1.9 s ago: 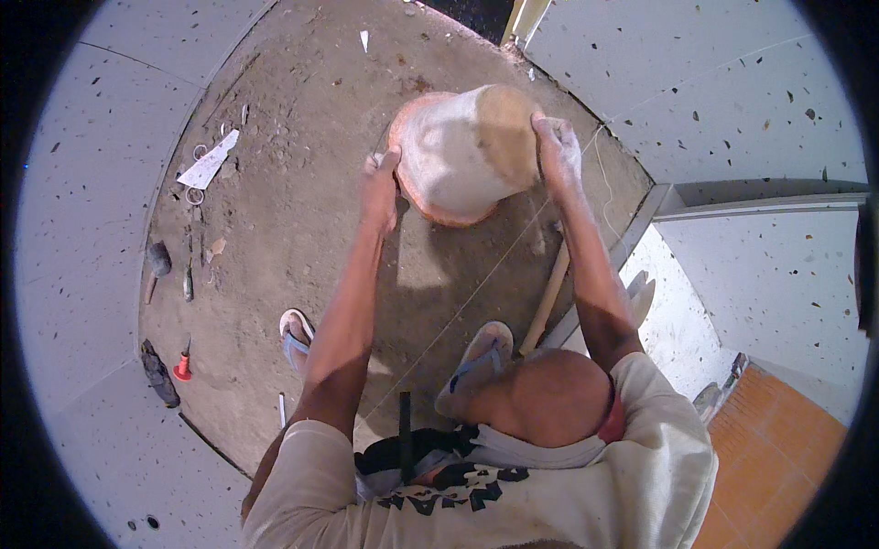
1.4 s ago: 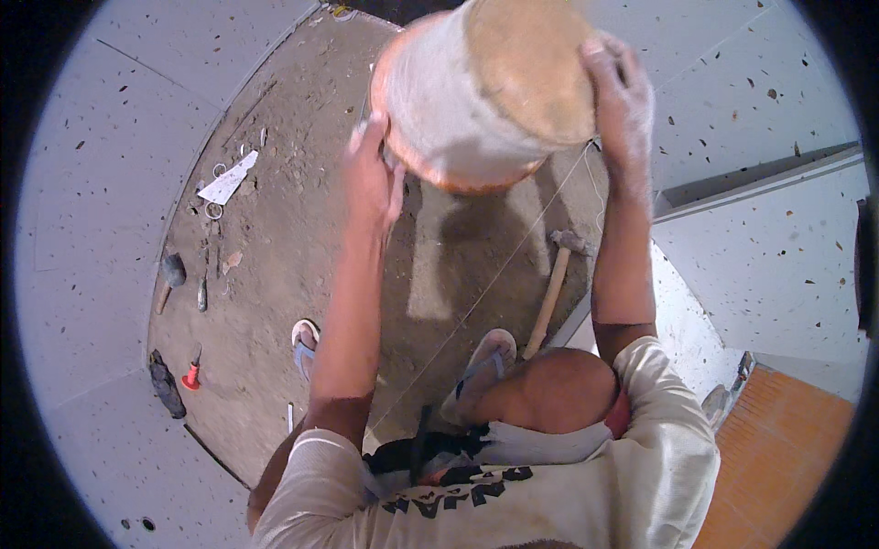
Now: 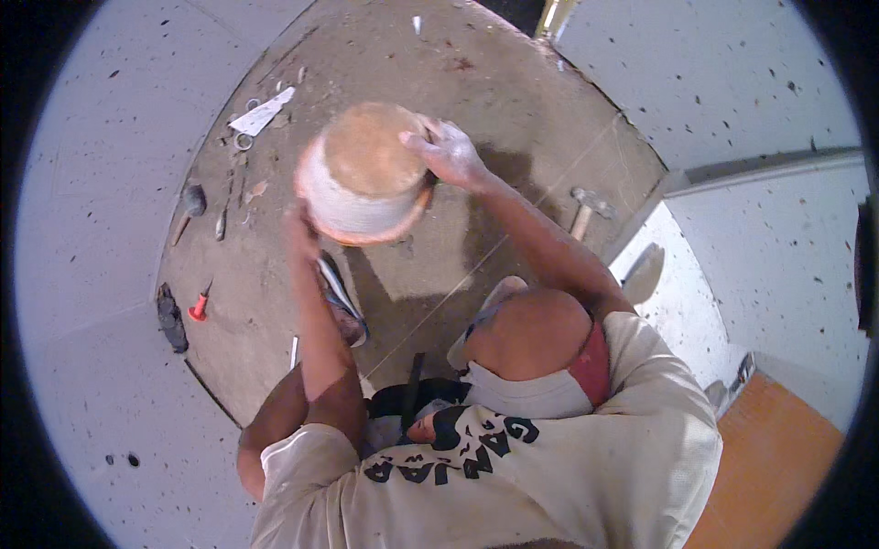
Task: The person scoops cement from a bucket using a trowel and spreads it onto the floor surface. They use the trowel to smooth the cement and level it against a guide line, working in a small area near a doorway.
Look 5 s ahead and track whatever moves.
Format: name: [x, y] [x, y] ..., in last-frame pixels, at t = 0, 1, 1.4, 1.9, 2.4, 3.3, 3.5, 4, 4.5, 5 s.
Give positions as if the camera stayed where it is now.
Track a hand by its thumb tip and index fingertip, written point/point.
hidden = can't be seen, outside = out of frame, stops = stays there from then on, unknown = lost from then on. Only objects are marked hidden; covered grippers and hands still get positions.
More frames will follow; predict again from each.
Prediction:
cement-stained plastic bucket: [365, 173] [246, 199] stops
steel trowel with wooden handle: [641, 277] [652, 264] [511, 132] [526, 121] [542, 115] [582, 118] [608, 125] [480, 129] [524, 86] [541, 84]
left hand: [298, 201]/[309, 195] [258, 254]/[241, 227] [334, 301]/[319, 262] unknown
right hand: [404, 139]/[404, 123] [634, 294]/[638, 298] [539, 192]/[553, 175] [540, 156]/[547, 154] [558, 148]/[570, 147] [581, 147]/[584, 145] [585, 142]/[586, 143] [505, 162]/[521, 155] [533, 108]/[542, 112] [555, 106]/[570, 111]

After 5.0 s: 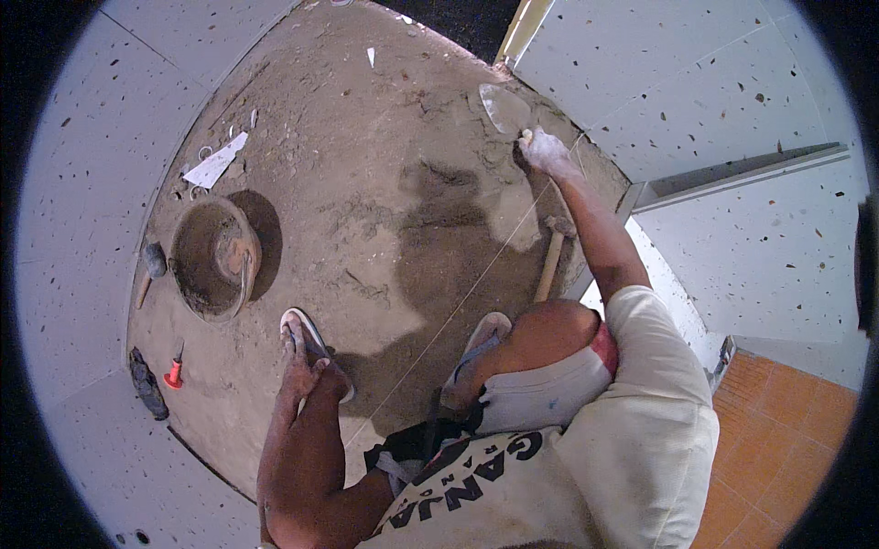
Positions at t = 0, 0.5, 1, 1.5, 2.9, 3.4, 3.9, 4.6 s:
steel trowel with wooden handle: [508, 114] [514, 98] [536, 148] [517, 216] [478, 236] [492, 226] [464, 130] [460, 179]
right hand: [525, 137]/[539, 140] [527, 122]/[531, 125] [548, 159]/[547, 176] [544, 225]/[551, 239] [501, 244]/[496, 226] [516, 249]/[512, 230] [490, 152]/[498, 142] [490, 203]/[489, 186]

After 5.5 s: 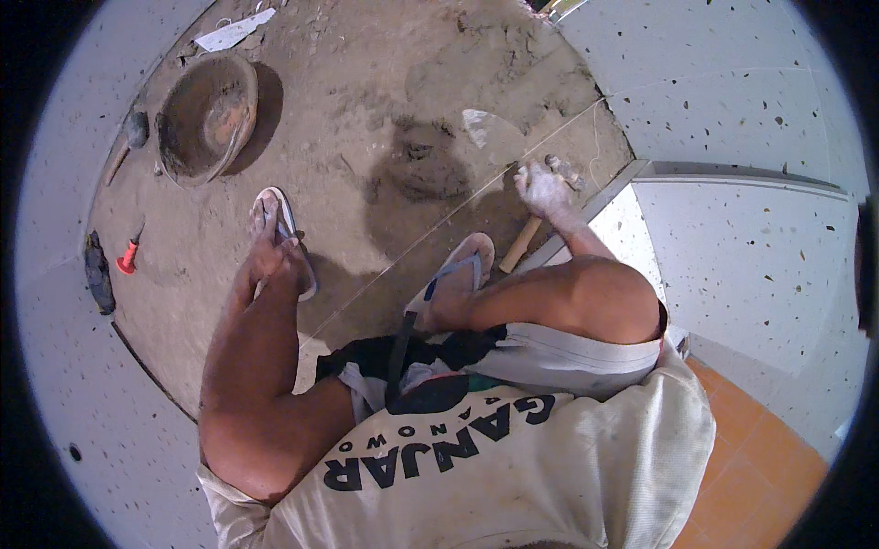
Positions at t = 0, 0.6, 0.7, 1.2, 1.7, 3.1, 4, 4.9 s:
steel trowel with wooden handle: [497, 143] [491, 150] [489, 157] [508, 154] [537, 166] [509, 158] [454, 152] [468, 163]
left hand: [289, 242]/[273, 203] [292, 242]/[275, 201] [295, 240]/[279, 199] [295, 237]/[277, 196] [295, 238]/[278, 196] [296, 239]/[281, 197] [295, 202]/[292, 179] [359, 144]/[358, 138]
right hand: [520, 176]/[531, 168] [513, 176]/[510, 189] [510, 184]/[510, 196] [537, 183]/[542, 175] [564, 192]/[567, 166] [540, 194]/[541, 184] [485, 198]/[492, 177] [493, 186]/[488, 198]

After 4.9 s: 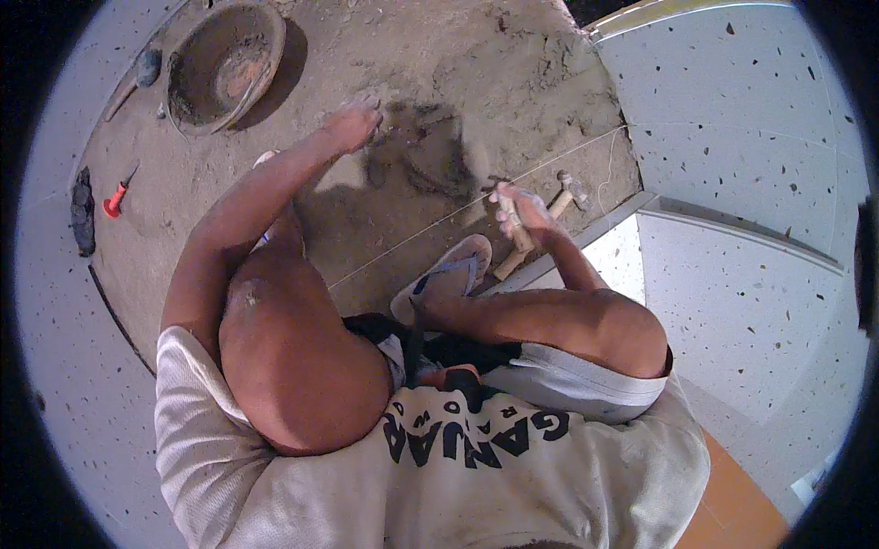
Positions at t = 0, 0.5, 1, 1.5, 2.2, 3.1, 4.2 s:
steel trowel with wooden handle: [481, 162] [473, 168] [507, 171] [517, 171] [497, 173] [530, 161] [517, 158]
left hand: [371, 122]/[372, 116] [358, 134]/[358, 132] [353, 137]/[356, 132] [355, 141]/[358, 134] [386, 147]/[387, 137] [461, 144]/[459, 142] [468, 148]/[460, 138]
right hand: [501, 189]/[494, 200] [499, 207]/[507, 202] [528, 205]/[540, 204] [537, 202]/[550, 194] [525, 205]/[537, 200] [545, 201]/[555, 195] [534, 199]/[545, 198]

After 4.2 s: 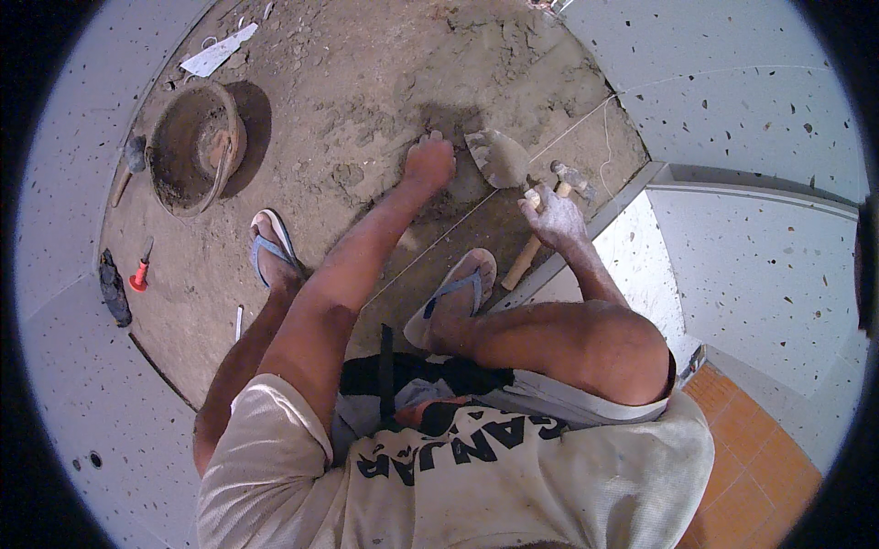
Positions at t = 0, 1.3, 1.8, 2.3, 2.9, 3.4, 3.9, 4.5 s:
steel trowel with wooden handle: [500, 162] [503, 156] [425, 219] [405, 196] [421, 219] [456, 153] [484, 102] [401, 172]
left hand: [451, 162]/[442, 153] [264, 241]/[258, 229] [273, 238]/[267, 223] [273, 244]/[271, 234] [280, 238]/[273, 230] [278, 245]/[271, 231] [277, 247]/[268, 226] [280, 244]/[272, 224]
right hand: [526, 202]/[540, 197] [523, 181]/[519, 194] [457, 242]/[470, 233] [442, 222]/[446, 229] [459, 241]/[469, 240] [474, 172]/[485, 161] [498, 133]/[507, 142] [429, 196]/[438, 201]

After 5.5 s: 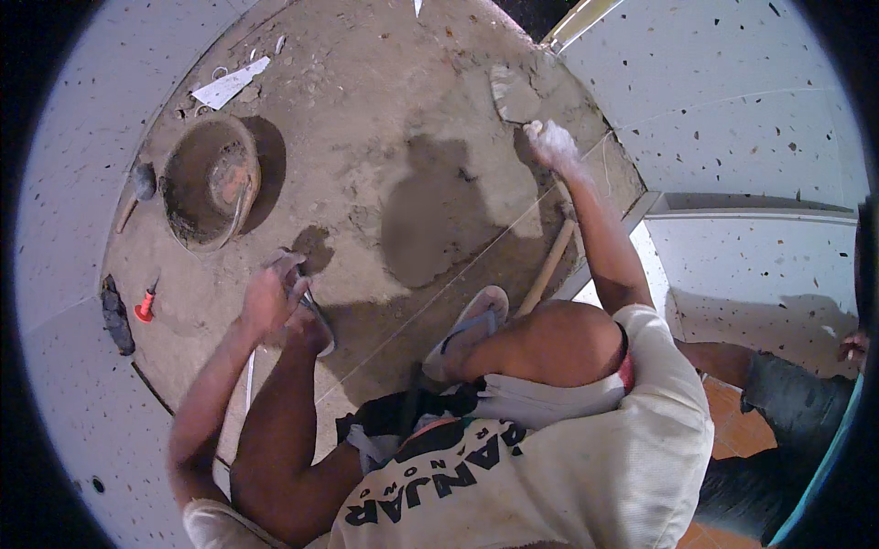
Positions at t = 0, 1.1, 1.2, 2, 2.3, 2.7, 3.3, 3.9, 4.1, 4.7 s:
cement-stained plastic bucket: [210, 181] [210, 181] [210, 181] [191, 210] [170, 210] [167, 175] [166, 171] [151, 186] [159, 217] [151, 228]
steel trowel with wooden handle: [516, 100] [525, 120] [512, 121] outside [339, 21] [316, 25] [203, 152] [288, 24] outside outside
large white triangular tile shard: [228, 86] [228, 86] [228, 86] [228, 86] [228, 86] [228, 86] [186, 152] [176, 188] [183, 217] [173, 244]
white plastic ring: hidden [206, 111] [206, 111] [206, 111] [206, 111] [206, 111] [176, 129] [170, 157] [177, 195] [182, 217]
left hand: [305, 279]/[301, 257] [442, 167]/[430, 155] [368, 155]/[355, 142] [146, 252]/[150, 249] [130, 226]/[135, 231] [134, 161]/[135, 171] [141, 141]/[140, 151] [110, 213]/[115, 210] [113, 244]/[118, 243] [106, 219]/[96, 228]
right hand: [530, 126]/[547, 129] [539, 154]/[555, 156] [528, 155]/[542, 156] [411, 3]/[422, 6] [349, 50]/[357, 39] [321, 47]/[333, 37] [229, 159]/[225, 141] [312, 36]/[330, 22] [338, 1]/outside [373, 5]/outside

